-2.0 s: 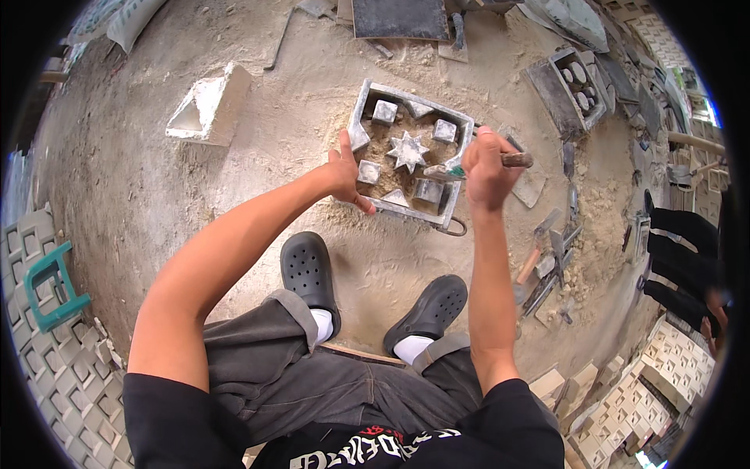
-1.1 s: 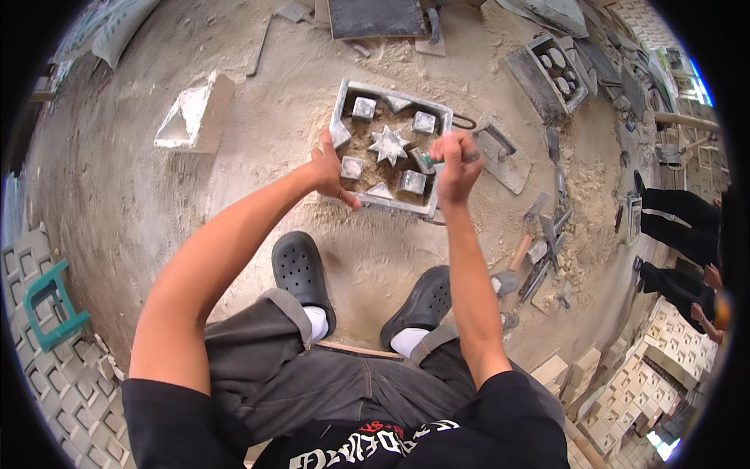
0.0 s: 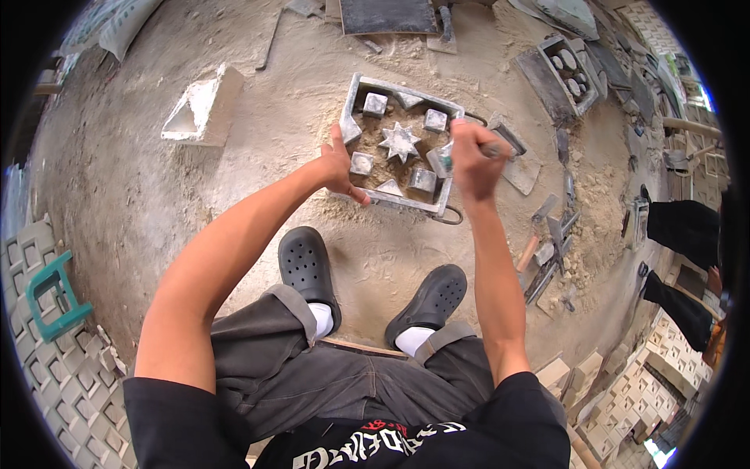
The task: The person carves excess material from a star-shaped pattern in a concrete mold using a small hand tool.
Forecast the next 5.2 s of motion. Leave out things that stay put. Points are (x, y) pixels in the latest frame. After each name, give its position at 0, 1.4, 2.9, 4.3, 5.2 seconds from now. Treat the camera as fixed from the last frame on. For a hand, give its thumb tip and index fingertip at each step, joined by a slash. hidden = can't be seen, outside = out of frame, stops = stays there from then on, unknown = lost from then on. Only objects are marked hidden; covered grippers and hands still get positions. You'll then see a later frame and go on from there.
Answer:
tamping tool with green collar: (457, 156) (469, 175) (471, 185) (456, 153) (449, 144)
right hand: (456, 124)/(460, 155) (488, 141)/(479, 168) (508, 152)/(494, 174) (475, 118)/(475, 150) (442, 117)/(448, 145)

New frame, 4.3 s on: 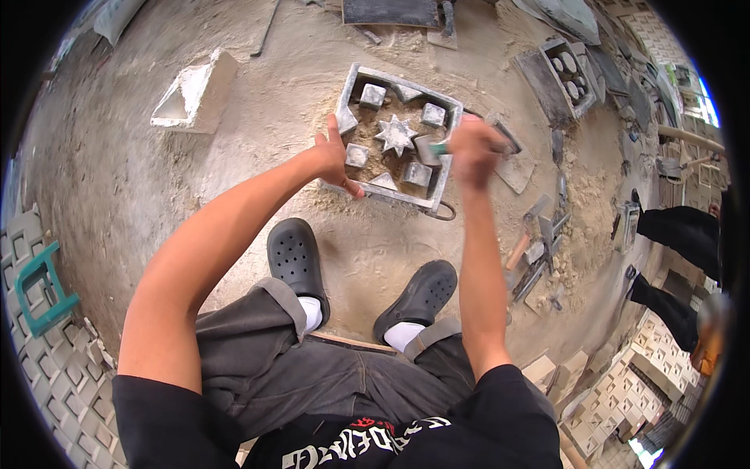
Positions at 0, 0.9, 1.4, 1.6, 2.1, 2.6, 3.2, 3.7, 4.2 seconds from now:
tamping tool with green collar: (450, 148) (443, 138) (472, 139) (444, 133) (452, 140) (451, 148) (447, 149) (450, 145) (441, 144)
right hand: (471, 113)/(469, 145) (438, 111)/(442, 139) (465, 102)/(468, 138) (434, 108)/(442, 137) (445, 112)/(450, 144) (445, 121)/(452, 148) (449, 119)/(457, 145) (452, 111)/(459, 138) (443, 116)/(445, 140)

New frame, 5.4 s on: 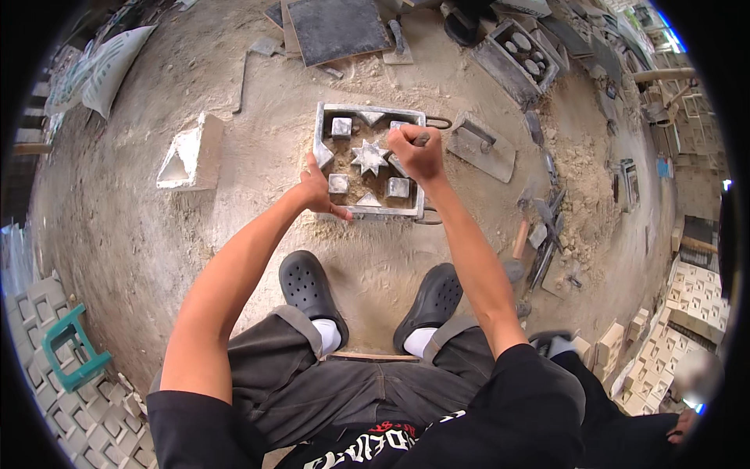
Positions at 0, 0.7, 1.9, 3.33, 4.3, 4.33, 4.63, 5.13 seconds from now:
tamping tool with green collar: (407, 150) (411, 152) (408, 158) (404, 165) (405, 172) (406, 172) (413, 166) (400, 168)
right hand: (394, 131)/(409, 151) (397, 133)/(407, 155) (402, 132)/(410, 158) (401, 134)/(411, 162) (415, 142)/(420, 173) (416, 143)/(421, 174) (420, 134)/(424, 169) (404, 137)/(408, 163)

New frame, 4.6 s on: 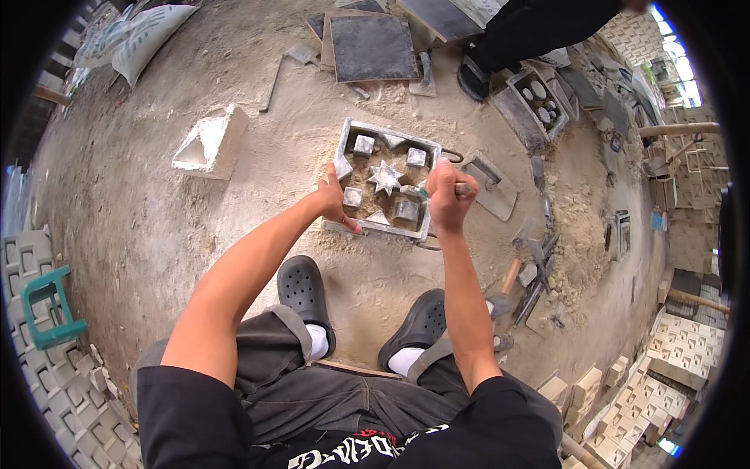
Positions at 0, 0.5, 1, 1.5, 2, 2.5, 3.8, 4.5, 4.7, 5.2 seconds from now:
right hand: (441, 163)/(439, 195) (424, 165)/(423, 189) (440, 165)/(439, 194) (443, 153)/(433, 178) (456, 149)/(444, 174) (432, 164)/(430, 189) (435, 166)/(436, 192) (451, 162)/(443, 189) (435, 156)/(434, 179) (442, 155)/(435, 179)

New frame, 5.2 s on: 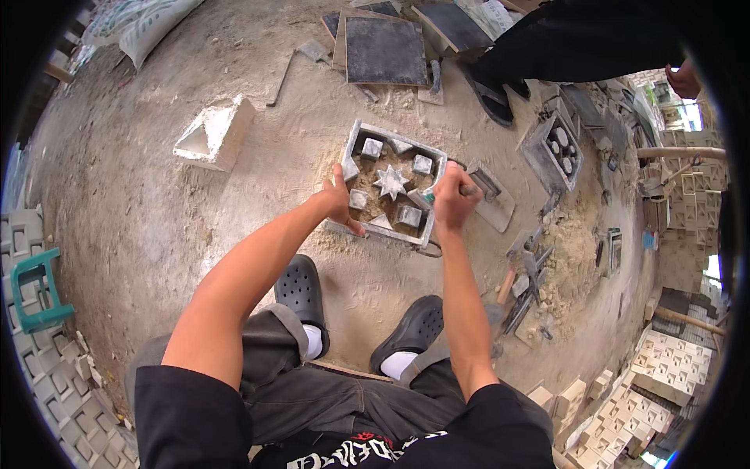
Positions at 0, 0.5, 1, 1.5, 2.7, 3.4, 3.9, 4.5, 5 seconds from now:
tamping tool with green collar: (438, 193) (427, 203) (448, 199) (430, 200) (419, 208) (411, 208) (419, 201) (418, 205) (424, 209)
right hand: (452, 165)/(443, 188) (432, 177)/(434, 198) (492, 172)/(472, 203) (438, 169)/(439, 202) (415, 186)/(415, 210) (408, 182)/(408, 205) (424, 174)/(419, 193) (436, 166)/(425, 196) (444, 172)/(427, 203)

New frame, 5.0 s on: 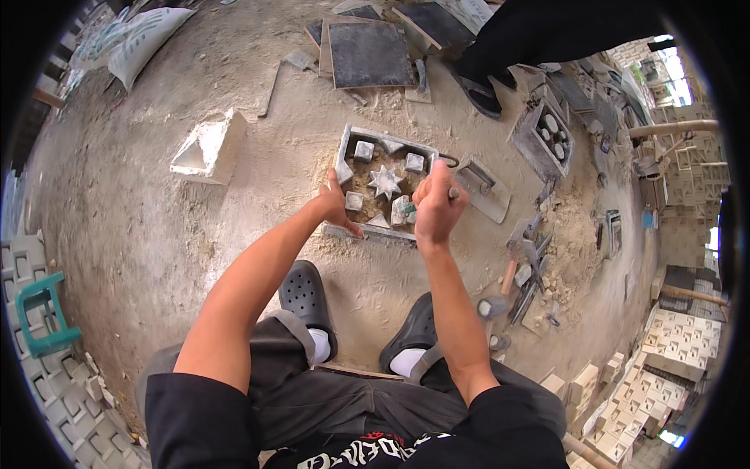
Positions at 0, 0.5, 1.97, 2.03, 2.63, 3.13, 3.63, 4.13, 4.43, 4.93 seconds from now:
tamping tool with green collar: (418, 204) (410, 203) (411, 201) (417, 200) (402, 203) (405, 204) (400, 199) (414, 200) (427, 202) (410, 205)
right hand: (435, 166)/(422, 198) (413, 168)/(407, 192) (404, 177)/(412, 207) (419, 173)/(427, 206) (397, 186)/(403, 208) (400, 182)/(407, 204) (398, 176)/(402, 202) (420, 168)/(419, 197) (460, 162)/(450, 195) (424, 173)/(415, 195)

